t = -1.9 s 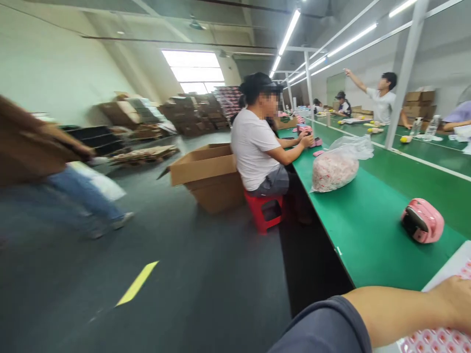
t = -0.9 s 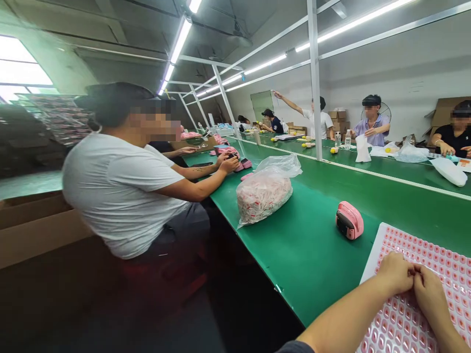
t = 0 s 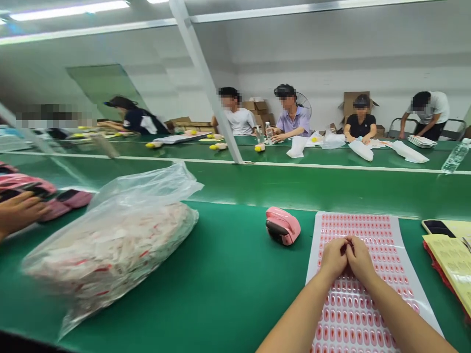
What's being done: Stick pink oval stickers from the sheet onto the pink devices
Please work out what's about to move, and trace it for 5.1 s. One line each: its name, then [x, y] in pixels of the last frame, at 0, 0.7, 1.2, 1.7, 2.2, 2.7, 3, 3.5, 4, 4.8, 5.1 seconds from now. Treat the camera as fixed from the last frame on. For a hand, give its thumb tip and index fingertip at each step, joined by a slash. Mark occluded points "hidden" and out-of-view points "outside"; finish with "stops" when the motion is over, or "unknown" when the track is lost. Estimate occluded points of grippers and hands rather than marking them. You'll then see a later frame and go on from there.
sheet of pink oval stickers: [366, 284] [366, 284] [361, 280] [362, 267] [364, 266] [360, 264] [358, 262] [356, 258] [358, 260] [360, 264] [361, 264]
left hand: [351, 248]/[352, 249] [344, 248]/[351, 246] [320, 223]/[310, 212] [321, 214]/[315, 211] [321, 210]/[318, 209] [319, 209]/[319, 209] stops
right hand: [349, 246]/[343, 243] [348, 244]/[342, 240] [346, 244]/[342, 240] [344, 244]/[339, 242] [341, 243]/[338, 241] [395, 218]/[394, 214] [398, 220]/[393, 217] [394, 222]/[393, 217] [395, 218]/[394, 212] [397, 219]/[394, 217] [391, 220]/[396, 211]

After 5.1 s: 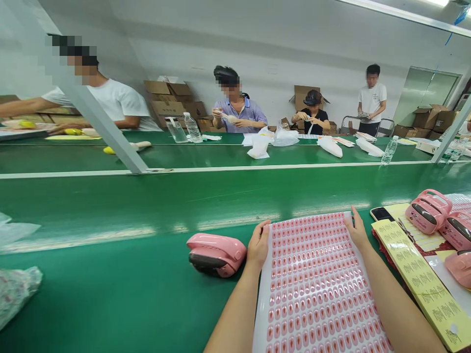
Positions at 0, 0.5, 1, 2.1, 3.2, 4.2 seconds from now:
right hand: [346, 219]/[350, 209] [348, 218]/[348, 211] [351, 218]/[352, 209] [336, 227]/[335, 214] [337, 230]/[335, 217] [343, 221]/[341, 209]

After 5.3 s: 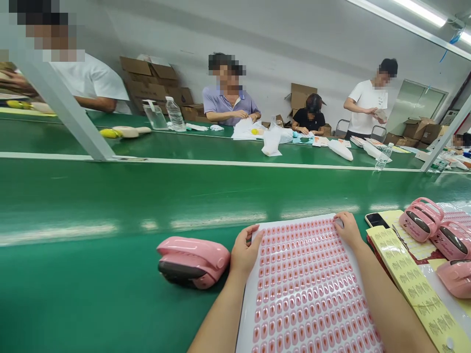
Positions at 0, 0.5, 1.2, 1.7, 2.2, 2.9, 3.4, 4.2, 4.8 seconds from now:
right hand: [335, 223]/[333, 220] [338, 218]/[336, 219] [336, 222]/[333, 220] [341, 217]/[340, 214] [339, 218]/[336, 211] [338, 224]/[335, 219] stops

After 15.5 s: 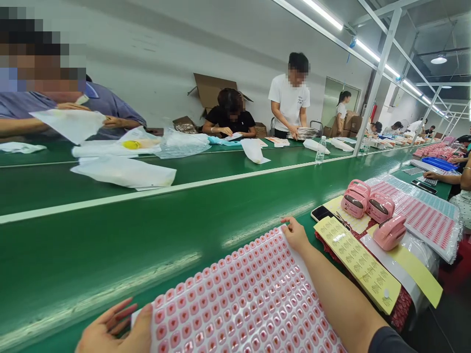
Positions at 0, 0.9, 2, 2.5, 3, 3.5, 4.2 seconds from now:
sheet of pink oval stickers: [247, 316] [254, 317] [251, 336] stops
left hand: [147, 300]/[136, 300] [174, 300]/[179, 295] [205, 297]/[212, 282] [223, 296]/[219, 280] [247, 282]/[231, 270] [232, 291]/[223, 273] [229, 296]/[205, 276]
right hand: [283, 227]/[279, 223] [280, 235]/[278, 227] [261, 261]/[253, 249] [256, 269]/[253, 250] [248, 278]/[239, 262] [251, 268]/[263, 245] [256, 268]/[266, 243]

